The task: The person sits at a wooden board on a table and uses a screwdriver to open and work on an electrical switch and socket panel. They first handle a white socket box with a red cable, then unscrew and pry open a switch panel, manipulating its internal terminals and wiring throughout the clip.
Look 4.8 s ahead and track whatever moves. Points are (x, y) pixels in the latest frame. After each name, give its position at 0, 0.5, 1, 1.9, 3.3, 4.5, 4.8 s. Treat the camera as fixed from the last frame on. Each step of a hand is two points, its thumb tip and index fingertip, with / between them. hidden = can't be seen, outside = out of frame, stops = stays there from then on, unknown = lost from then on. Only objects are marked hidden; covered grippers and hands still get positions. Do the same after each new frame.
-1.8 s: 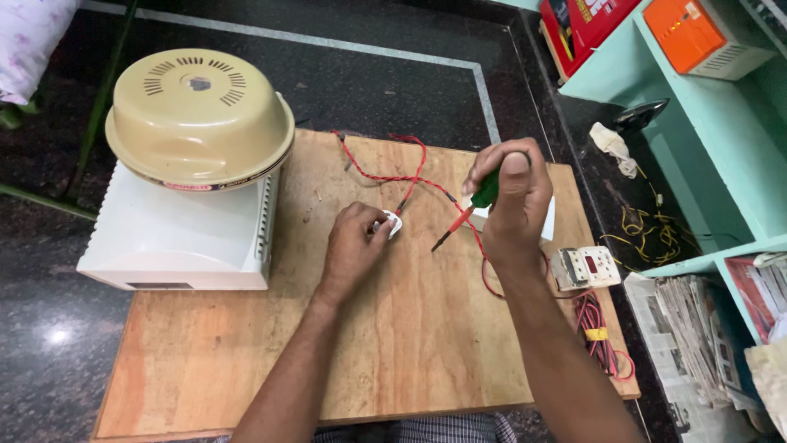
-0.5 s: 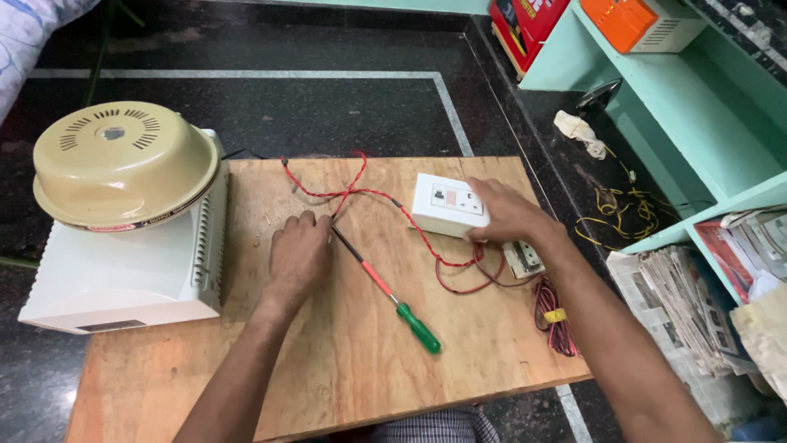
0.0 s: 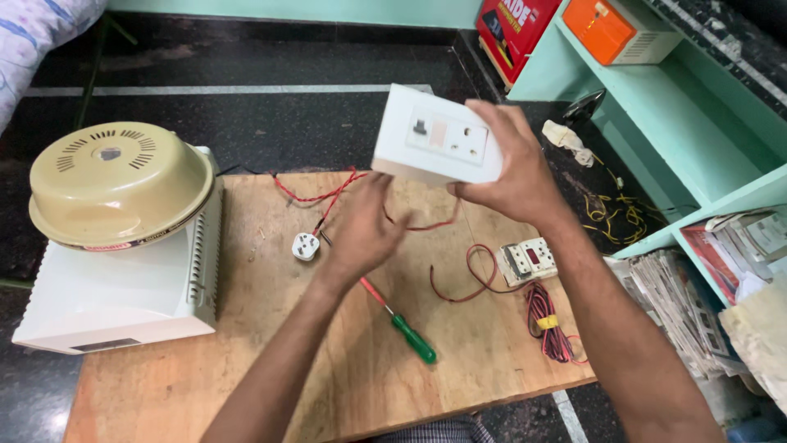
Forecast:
white socket box: (437, 139) (439, 152) (412, 193) (544, 54) (432, 176) (491, 25) (438, 178)
red twisted cable with white plug: (338, 193) (424, 179) (415, 167) (487, 88) (428, 172) (484, 31) (477, 160)
left hand: (411, 213)/(390, 172) (406, 164)/(400, 158) (398, 124)/(397, 137) (339, 183)/(338, 184) (409, 102)/(405, 108) (401, 120)/(409, 109) (418, 100)/(388, 121)
right hand: (453, 190)/(469, 104) (469, 183)/(456, 109) (460, 216)/(412, 160) (574, 114)/(538, 61) (468, 217)/(443, 125) (496, 79)/outside (474, 187)/(445, 99)

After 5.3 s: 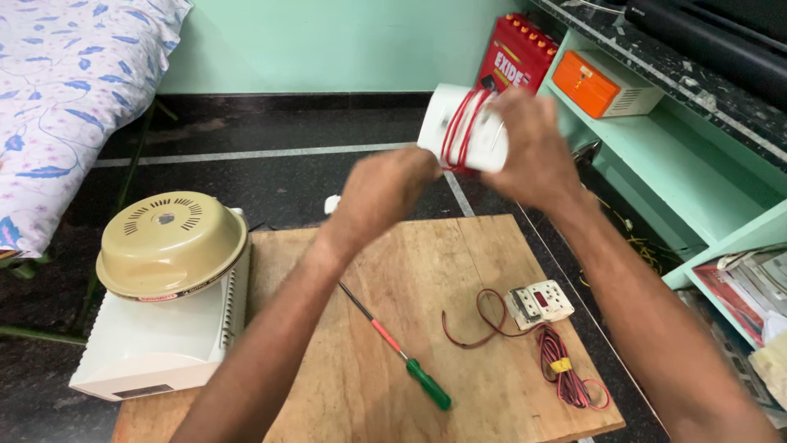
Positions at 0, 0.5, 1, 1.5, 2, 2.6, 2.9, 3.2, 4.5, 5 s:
white socket box: (467, 128) (539, 72) (443, 200) (399, 191) (270, 315) outside outside (231, 435) (290, 259) (279, 261)
red twisted cable with white plug: (460, 133) (533, 92) (439, 201) (437, 215) (315, 314) outside outside (240, 428) (283, 248) (281, 246)
left hand: (431, 171)/(430, 173) (405, 177)/(389, 190) (408, 179)/(399, 173) (322, 188)/(365, 167) (309, 332)/(284, 273) outside/(147, 437) outside/(130, 441) outside/(173, 425) (313, 314)/(303, 309) (304, 344)/(299, 320)
right hand: (484, 167)/(495, 104) (565, 108)/(570, 53) (469, 229)/(463, 173) (458, 233)/(446, 155) (342, 351)/(351, 249) outside/(211, 398) outside/(204, 404) outside/(262, 383) (302, 280)/(319, 226) (326, 285)/(335, 257)

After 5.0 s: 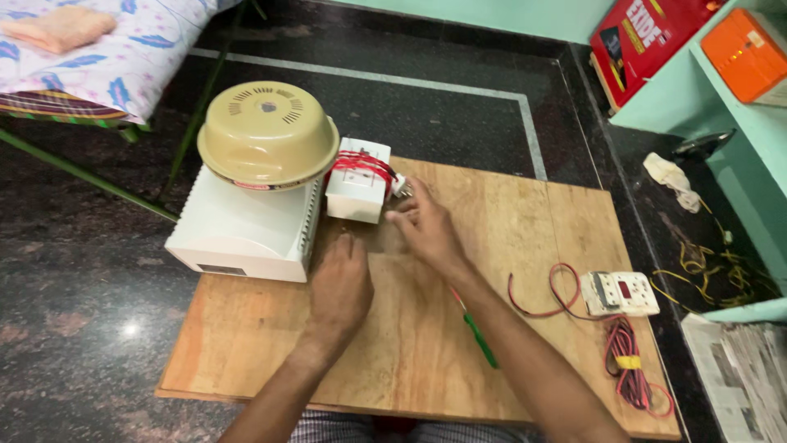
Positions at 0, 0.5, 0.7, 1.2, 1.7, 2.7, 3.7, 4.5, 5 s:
green-handled screwdriver: (460, 302) (460, 302) (460, 302) (460, 302) (460, 302) (475, 306) hidden hidden (596, 213)
small cream switch panel: (620, 294) (620, 294) (604, 290) (576, 245) (523, 201) (451, 212) (435, 247) (438, 247) (436, 238)
coiled red and black wire bundle: (627, 362) (627, 362) (627, 362) (602, 326) (533, 283) (518, 235) stops
left hand: (357, 265)/(356, 242) (458, 273)/(451, 271) (475, 288)/(464, 286) (513, 274)/(494, 232) (500, 205)/(487, 195) (430, 223)/(430, 203) (413, 242)/(403, 226) (422, 248)/(419, 241) (434, 263)/(422, 215)
right hand: (389, 214)/(404, 189) (602, 275)/(594, 246) (590, 308)/(583, 262) (560, 276)/(549, 213) (512, 302)/(538, 269) (490, 347)/(497, 336) unknown

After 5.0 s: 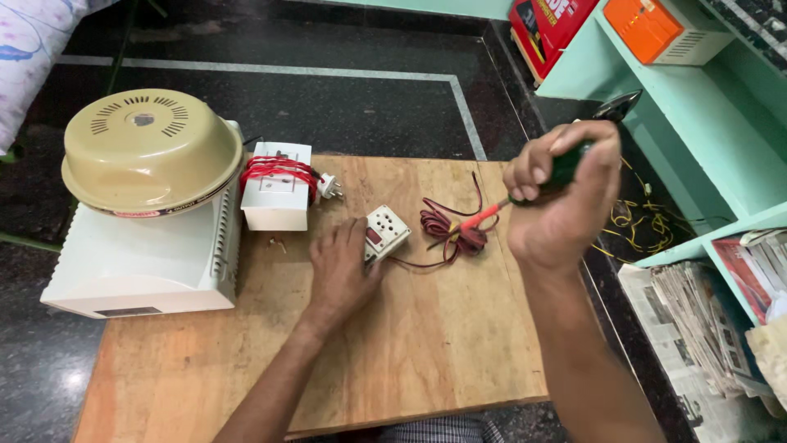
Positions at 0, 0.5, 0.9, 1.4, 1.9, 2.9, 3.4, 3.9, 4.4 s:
green-handled screwdriver: (502, 204) (467, 168) (462, 173) (456, 169) (450, 166) (447, 165) (446, 167) (449, 163) (446, 170)
small cream switch panel: (378, 236) (384, 229) (384, 232) (382, 232) (382, 232) (361, 234) stops
left hand: (384, 260)/(362, 213) (404, 243)/(380, 204) (401, 247)/(379, 203) (398, 250)/(380, 201) (398, 250)/(380, 199) (424, 217)/(412, 220) (422, 215)/(413, 215) (419, 215)/(424, 206) (421, 218)/(412, 216)
right hand: (612, 148)/(563, 156) (548, 97)/(514, 121) (535, 103)/(501, 130) (497, 112)/(510, 105) (496, 120)/(493, 96) (423, 180)/(432, 173) (425, 182)/(429, 170) (435, 186)/(435, 168) (427, 188)/(430, 171)

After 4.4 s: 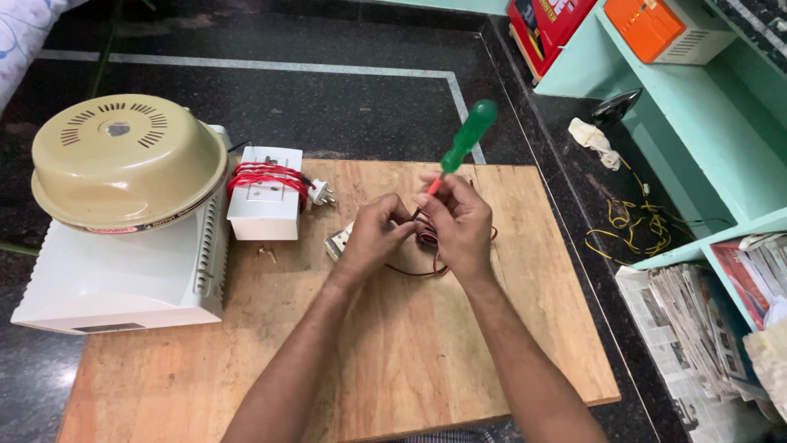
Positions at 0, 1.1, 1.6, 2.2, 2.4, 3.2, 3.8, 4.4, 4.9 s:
green-handled screwdriver: (441, 176) (439, 152) (428, 154) (421, 151) (422, 149) (427, 152) (425, 150) (434, 142) (436, 188)
small cream switch panel: (355, 240) (379, 243) (379, 242) (379, 240) (370, 253) stops
left hand: (416, 224)/(407, 222) (392, 267)/(378, 219) (394, 268)/(379, 219) (395, 244)/(379, 212) (401, 204)/(405, 196) (399, 204)/(398, 189) (397, 201)/(393, 199) (378, 209)/(388, 202) (378, 206)/(384, 211)
right hand: (422, 194)/(425, 176) (420, 169)/(426, 151) (403, 172)/(412, 166) (406, 170)/(400, 159) (411, 170)/(406, 157) (404, 176)/(407, 153) (395, 174)/(398, 157) (414, 165)/(410, 141) (423, 201)/(423, 186)

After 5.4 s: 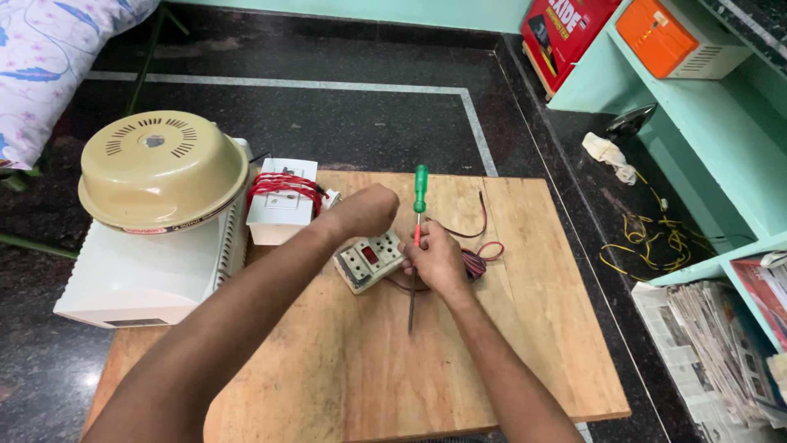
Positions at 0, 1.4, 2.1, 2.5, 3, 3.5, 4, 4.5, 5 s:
green-handled screwdriver: (418, 234) (393, 224) (373, 207) (345, 217) (349, 207) (360, 202) (359, 206) (376, 203) (368, 217)
small cream switch panel: (370, 260) (382, 264) (384, 263) (384, 265) (390, 262) (390, 262) (374, 253) (374, 253) (376, 247)
left hand: (388, 219)/(391, 219) (390, 303)/(355, 257) (393, 301)/(361, 257) (393, 301)/(362, 257) (390, 300)/(360, 258) (389, 301)/(359, 258) (369, 236)/(370, 226) (381, 244)/(377, 228) (396, 274)/(355, 254)
right hand: (402, 244)/(413, 236) (457, 142)/(426, 153) (410, 129)/(403, 148) (349, 157)/(355, 163) (388, 123)/(366, 152) (412, 111)/(370, 143) (407, 102)/(363, 157) (359, 196)/(367, 169) (365, 211)/(360, 200)

